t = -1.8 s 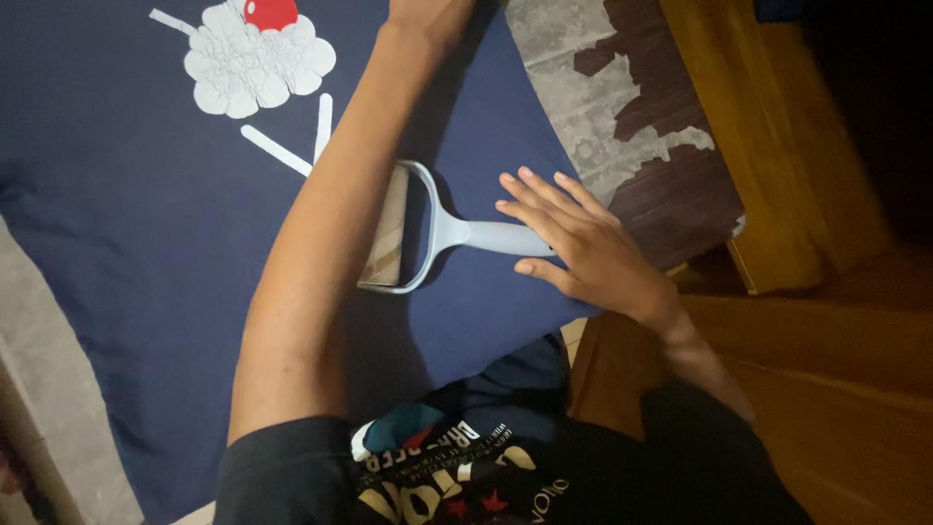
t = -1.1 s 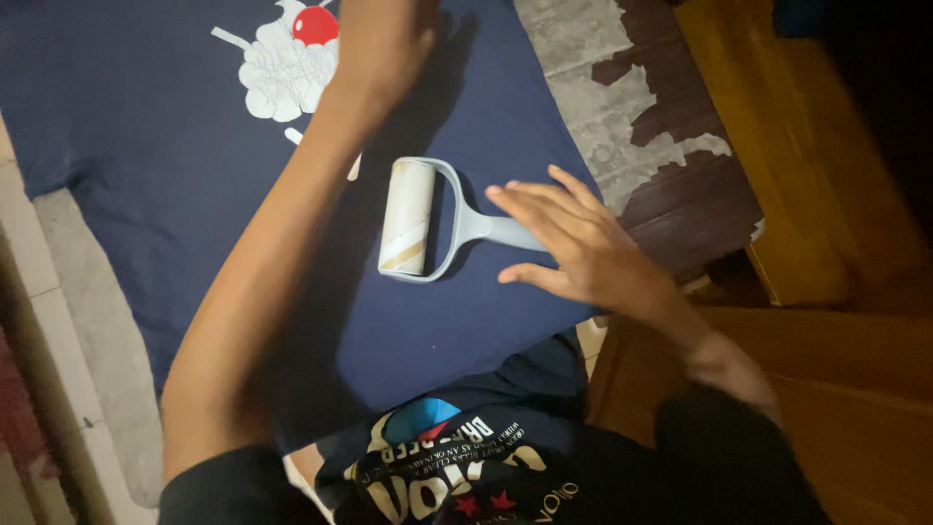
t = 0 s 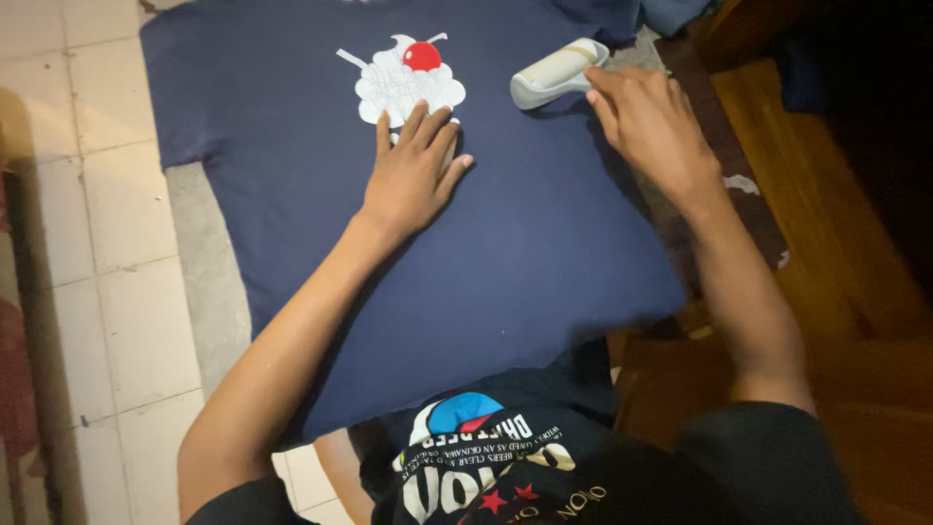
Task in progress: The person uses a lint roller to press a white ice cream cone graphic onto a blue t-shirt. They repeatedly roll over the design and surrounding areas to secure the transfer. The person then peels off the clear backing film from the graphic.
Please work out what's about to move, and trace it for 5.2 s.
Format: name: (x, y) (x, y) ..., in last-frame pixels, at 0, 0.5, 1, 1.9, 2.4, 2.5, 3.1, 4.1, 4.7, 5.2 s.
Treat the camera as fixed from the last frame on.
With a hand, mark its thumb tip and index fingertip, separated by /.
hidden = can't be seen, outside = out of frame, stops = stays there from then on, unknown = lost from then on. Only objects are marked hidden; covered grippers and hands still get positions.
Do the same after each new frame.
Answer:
light blue lint roller: (570, 82) (569, 76) outside (589, 96) (605, 108) (613, 113) (626, 119) (527, 104) (581, 136) (510, 135)
left hand: (469, 161)/(453, 124) (470, 160)/(455, 127) (470, 161)/(456, 127) (470, 160)/(455, 124) (469, 161)/(455, 126) (470, 161)/(456, 126) (468, 161)/(454, 127) (426, 173)/(420, 133) (428, 178)/(421, 132) (411, 170)/(396, 125)
right hand: (590, 93)/(590, 68) (578, 78)/(582, 53) (540, 10)/outside (611, 105)/(602, 78) (625, 117)/(613, 91) (642, 120)/(628, 98) (656, 123)/(641, 100) (554, 115)/(537, 92) (612, 139)/(591, 119) (548, 140)/(529, 123)

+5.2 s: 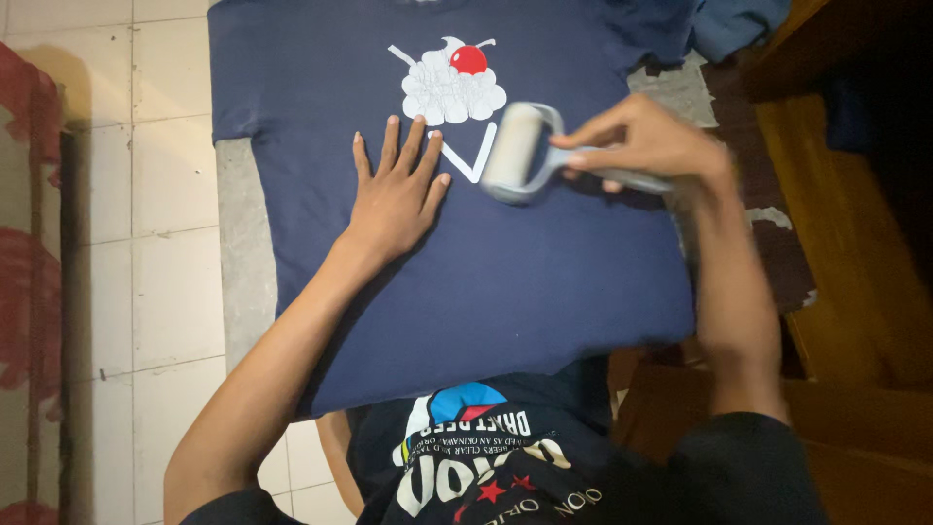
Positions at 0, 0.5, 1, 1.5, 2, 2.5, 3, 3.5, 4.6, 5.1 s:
light blue lint roller: (544, 156) (518, 157) (573, 182) (615, 188) (545, 210) (495, 234) (519, 263) (599, 238) (496, 209) (338, 164)
left hand: (443, 178)/(434, 134) (446, 181)/(438, 135) (437, 182)/(428, 136) (428, 186)/(432, 142) (415, 200)/(417, 153) (412, 202)/(415, 153) (445, 251)/(447, 170) (444, 285)/(454, 179) (334, 286)/(319, 255) (236, 127)/(196, 122)
right hand: (579, 165)/(562, 146) (549, 169)/(531, 145) (603, 183)/(579, 171) (635, 189)/(613, 181) (573, 207)/(551, 203) (532, 233)/(509, 225) (555, 255)/(526, 251) (616, 228)/(597, 228) (536, 222)/(499, 167) (360, 167)/(352, 133)

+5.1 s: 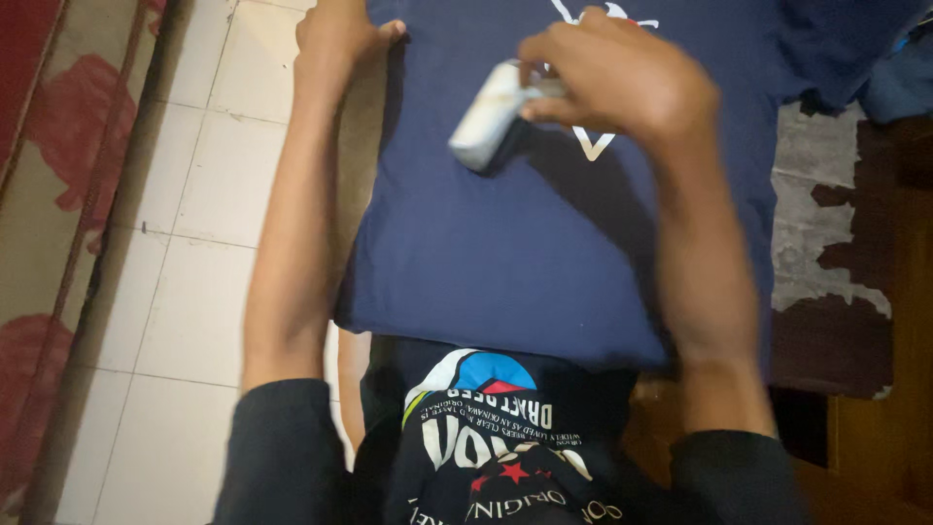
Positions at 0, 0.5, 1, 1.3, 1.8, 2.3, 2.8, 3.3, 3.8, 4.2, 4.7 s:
light blue lint roller: (507, 106) (509, 94) (473, 87) (444, 61) (490, 11) (485, 3) outside (519, 10) outside outside (614, 19)
left hand: (399, 31)/(361, 11) (400, 44)/(371, 54) (385, 42)/(365, 40) (384, 47)/(370, 48) (380, 45)/(371, 45) (393, 48)/(387, 11) (409, 25)/(383, 28) (435, 25)/(422, 1) (442, 30)/outside (444, 38)/outside (454, 35)/outside
right hand: (530, 118)/(534, 81) (535, 109)/(529, 59) (491, 107)/(490, 56) (464, 94)/(471, 53) (503, 40)/(520, 11) (493, 44)/(509, 0) (481, 48)/outside (536, 20)/outside unknown

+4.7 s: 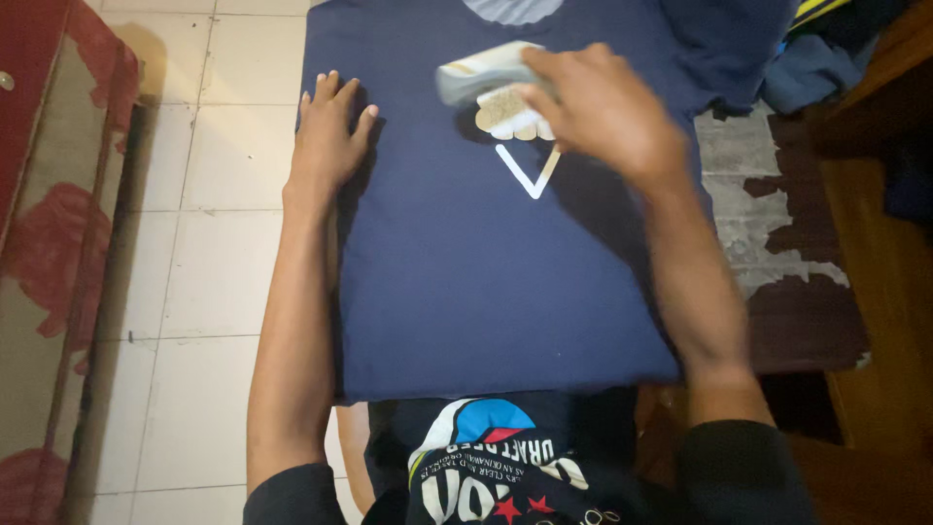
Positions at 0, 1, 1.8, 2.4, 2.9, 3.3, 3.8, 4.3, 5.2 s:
light blue lint roller: (500, 76) (569, 96) (564, 93) (564, 96) (564, 94) (563, 96) (563, 96) (557, 90) (589, 92)
left hand: (376, 109)/(355, 78) (507, 171)/(500, 131) (546, 239)/(541, 222) outside outside (576, 521)/(586, 510) (597, 238)/(564, 223) (479, 132)/(471, 112) (347, 485)/(347, 448)
right hand: (523, 92)/(523, 60) (591, 112)/(603, 95) (571, 118)/(586, 95) (570, 124)/(580, 99) (571, 123)/(584, 97) (573, 122)/(578, 93) (570, 127)/(575, 90) (544, 147)/(560, 82) (733, 412)/(679, 343)

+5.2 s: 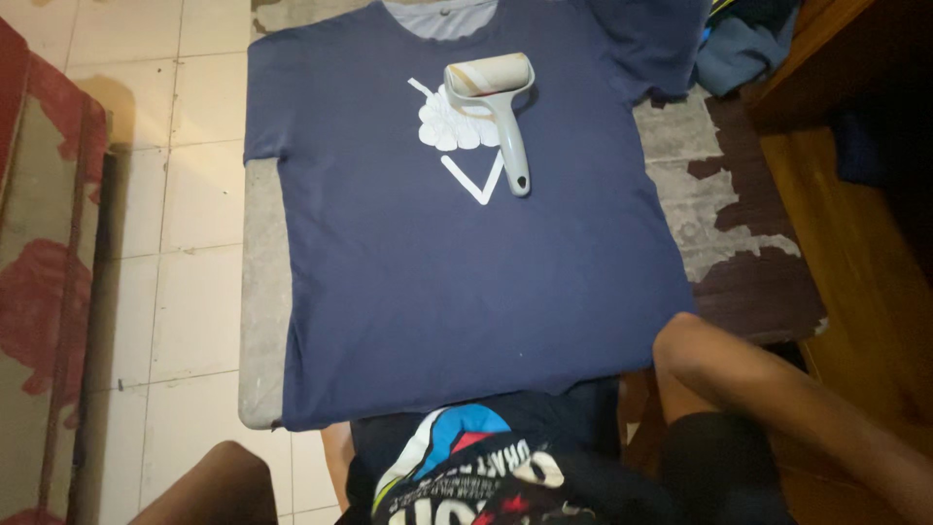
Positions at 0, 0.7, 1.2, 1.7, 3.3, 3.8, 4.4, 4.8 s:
light blue lint roller: (497, 102) (497, 102) (516, 103) (504, 109) (501, 108) (500, 105) (500, 106) (503, 118)
left hand: (289, 511)/(295, 474) (426, 160)/(412, 148) (446, 129)/(432, 99) (444, 131)/(429, 99) unknown
right hand: (646, 392)/(603, 332) (527, 140)/(509, 106) (529, 144)/(532, 107) (532, 131)/(518, 111) (526, 127)/(510, 105) (528, 127)/(513, 104) (524, 131)/(513, 105) (532, 141)/(520, 113)

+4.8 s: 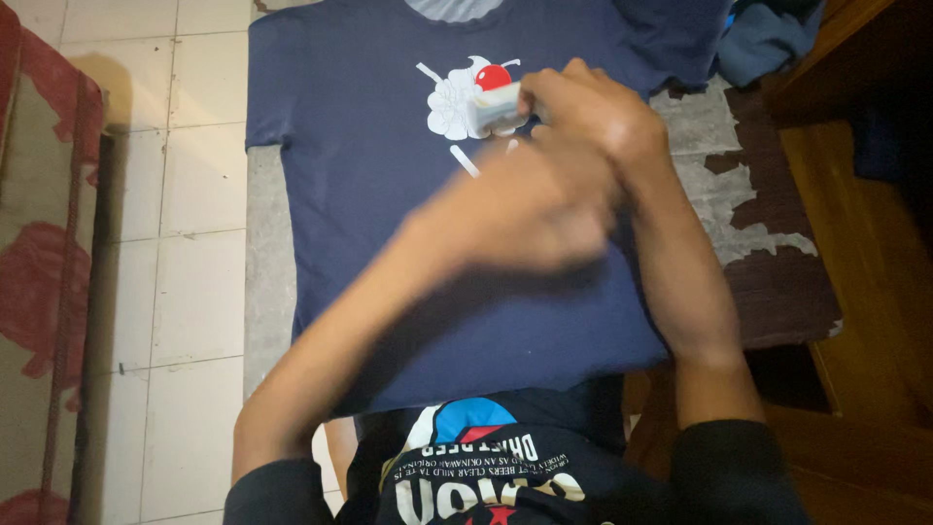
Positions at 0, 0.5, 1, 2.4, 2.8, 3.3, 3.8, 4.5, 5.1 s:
light blue lint roller: (512, 109) (525, 86) (514, 72) (512, 78) (522, 95) (627, 202) (634, 186) (674, 186) (676, 194)
left hand: (585, 227)/(586, 214) (446, 118)/(425, 77) (446, 121)/(425, 81) (448, 121)/(426, 81) (450, 120)/(431, 81) (465, 136)/(465, 107) (510, 190)/(506, 145) stops
right hand: (541, 132)/(529, 102) (536, 130)/(533, 90) (526, 82)/(537, 53) (540, 76)/(536, 64) (555, 92)/(552, 88) (658, 226)/(647, 195) (688, 193)/(666, 174) (726, 195)/(704, 178) (726, 205)/(706, 189)

